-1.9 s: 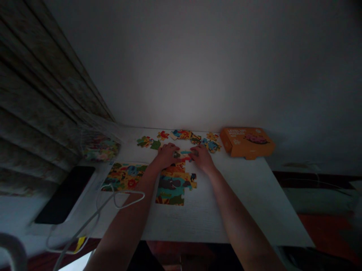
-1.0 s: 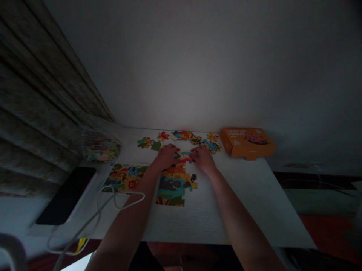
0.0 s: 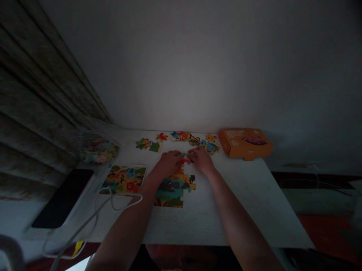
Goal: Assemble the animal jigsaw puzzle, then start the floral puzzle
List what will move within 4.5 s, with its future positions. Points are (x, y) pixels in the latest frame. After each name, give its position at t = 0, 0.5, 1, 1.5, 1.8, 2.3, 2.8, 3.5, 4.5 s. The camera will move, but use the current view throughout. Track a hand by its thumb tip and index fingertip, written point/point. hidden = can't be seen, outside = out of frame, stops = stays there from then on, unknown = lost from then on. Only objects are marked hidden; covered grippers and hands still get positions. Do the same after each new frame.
blue elephant back puzzle piece: (175, 135) (175, 135) (175, 135) (175, 135) (176, 134) (161, 137) (160, 137) (159, 136) (156, 137)
red and orange puzzle piece: (162, 138) (162, 138) (162, 138) (162, 138) (162, 138) (148, 136) (145, 135) stops
orange animal puzzle piece: (184, 136) (184, 136) (184, 136) (184, 136) (180, 136) (172, 136) (168, 138) stops
striped multicolored puzzle piece: (195, 142) (195, 142) (195, 142) (195, 142) (195, 142) (195, 142) (191, 138) (180, 138) (171, 137)
left hand: (179, 162)/(185, 159) (182, 161)/(184, 161) (180, 158)/(181, 161) (183, 147)/(182, 139) (194, 144)/(195, 137) (178, 144)/(176, 138) (199, 149)/(202, 141) (179, 141)/(177, 136) (200, 143)/(198, 137)
right hand: (188, 155)/(188, 152) (190, 153)/(189, 150) (203, 150)/(209, 142) (205, 145)/(210, 140) (204, 148)/(208, 143) (209, 147)/(207, 141) (207, 147)/(207, 143) (206, 147)/(208, 142) (202, 144)/(206, 138)

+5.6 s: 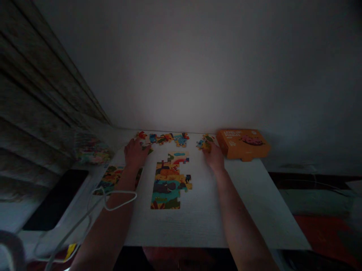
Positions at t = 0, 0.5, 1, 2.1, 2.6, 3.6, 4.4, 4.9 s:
yellow and black puzzle piece: hidden hidden (134, 145) (152, 146) (186, 158) (187, 162) stops
left hand: (149, 147)/(141, 139) (153, 148)/(151, 141) (135, 148)/(135, 140) (155, 145)/(152, 139) (182, 162)/(180, 155) (181, 170)/(180, 155) (185, 174)/(188, 162) (191, 175)/(190, 162)
right hand: (204, 149)/(206, 142) (208, 147)/(204, 142) (205, 147)/(204, 142) (197, 144)/(197, 144) (187, 155)/(188, 152) (187, 159)/(185, 156) (187, 161)/(184, 158) (194, 154)/(189, 152)

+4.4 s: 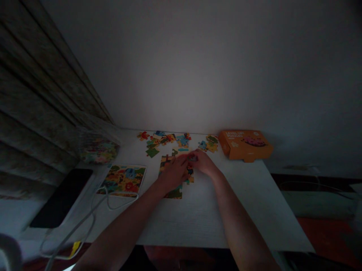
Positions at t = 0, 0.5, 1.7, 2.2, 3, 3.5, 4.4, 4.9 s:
blue elephant back puzzle piece: (159, 134) (159, 134) (159, 134) (159, 134) (159, 134) (159, 134) (161, 132) (187, 151)
yellow and black puzzle piece: (191, 163) (190, 163) hidden hidden (182, 167) stops
left hand: (187, 174)/(190, 162) (194, 175)/(192, 162) (198, 173)/(194, 160) (191, 171)/(191, 163) (160, 150)/(160, 143) (160, 144)/(157, 138) (163, 134)/(161, 128) (187, 154)/(184, 155)
right hand: (189, 161)/(186, 158) (196, 154)/(191, 151) (194, 154)/(190, 149) (203, 150)/(204, 145) (199, 154)/(199, 144) (202, 149)/(201, 145) (198, 150)/(196, 147) (190, 152)/(191, 154)

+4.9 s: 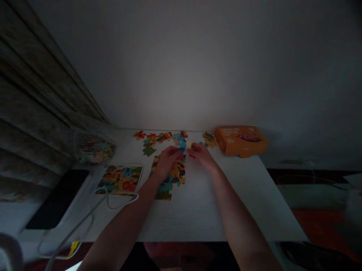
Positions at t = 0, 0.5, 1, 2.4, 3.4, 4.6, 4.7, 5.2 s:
partly assembled animal puzzle: (163, 181) (162, 181) (164, 179) (160, 178) (157, 176) stops
blue elephant head puzzle piece: (202, 145) (202, 145) (202, 145) (201, 146) (193, 151) (200, 148) stops
blue elephant back puzzle piece: (182, 148) (195, 146) (189, 153) (187, 153) (180, 151) stops
blue and yellow elephant body puzzle piece: (179, 139) (179, 139) (179, 139) (179, 139) (179, 139) (181, 139) (180, 139) (185, 148)
left hand: (182, 152)/(180, 152) (184, 174)/(185, 161) (185, 172)/(185, 158) (180, 162)/(182, 153) (170, 152)/(172, 148) (180, 143)/(182, 135) (180, 142)/(182, 136) (182, 147)/(184, 143)
right hand: (186, 150)/(187, 152) (196, 142)/(198, 141) (190, 150)/(190, 146) (202, 149)/(201, 143) (192, 156)/(190, 143) (202, 147)/(201, 144) (202, 146)/(201, 144) (188, 149)/(187, 143)

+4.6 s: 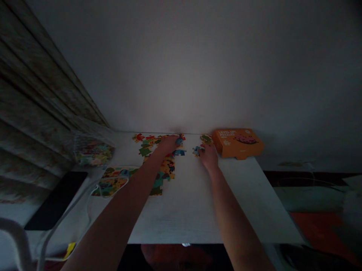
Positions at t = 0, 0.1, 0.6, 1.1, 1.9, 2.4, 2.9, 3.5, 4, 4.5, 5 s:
blue elephant head puzzle piece: (197, 151) (198, 152) (198, 151) (199, 150) (199, 150) (199, 150) (197, 152) (187, 160) (186, 161) (188, 161) (190, 162)
blue and yellow elephant body puzzle piece: (179, 142) (178, 142) (183, 151) (178, 159) (179, 160) (180, 160) (181, 161) (179, 161) (179, 161) (180, 161) (183, 161)
left hand: (178, 145)/(180, 138) (178, 145)/(180, 139) (180, 149)/(182, 145) (171, 156)/(173, 154) (173, 158)/(174, 156) (173, 160)/(177, 157) (179, 165)/(180, 156) (178, 165)/(180, 156) (178, 165)/(179, 156) (177, 164)/(180, 156) (181, 166)/(183, 157)
right hand: (200, 150)/(199, 147) (199, 149)/(199, 146) (185, 152)/(185, 146) (183, 160)/(181, 157) (182, 159)/(181, 156) (185, 154)/(184, 153) (195, 157)/(196, 148) (189, 159)/(187, 153) (188, 160)/(186, 153) (191, 149)/(193, 153) (192, 152)/(201, 158)

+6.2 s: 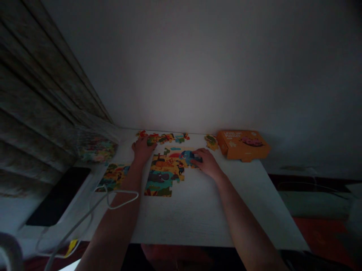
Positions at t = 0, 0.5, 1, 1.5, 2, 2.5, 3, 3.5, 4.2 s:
green and yellow leafy puzzle piece: (151, 141) (180, 158) (185, 169) (180, 180) (178, 181) (178, 185) (178, 190) stops
left hand: (155, 144)/(150, 137) (179, 155)/(178, 153) (175, 168)/(177, 153) (174, 164)/(176, 151) (175, 166)/(178, 153) (178, 177)/(183, 160) (173, 184)/(183, 165) (174, 152)/(178, 148) (181, 141)/(180, 134)
right hand: (191, 159)/(191, 154) (187, 158)/(187, 151) (187, 168)/(188, 164) (182, 179)/(182, 175) (182, 180)/(188, 177) (197, 154)/(204, 159) (200, 159)/(204, 160) (200, 158)/(203, 159) (202, 152)/(207, 156)

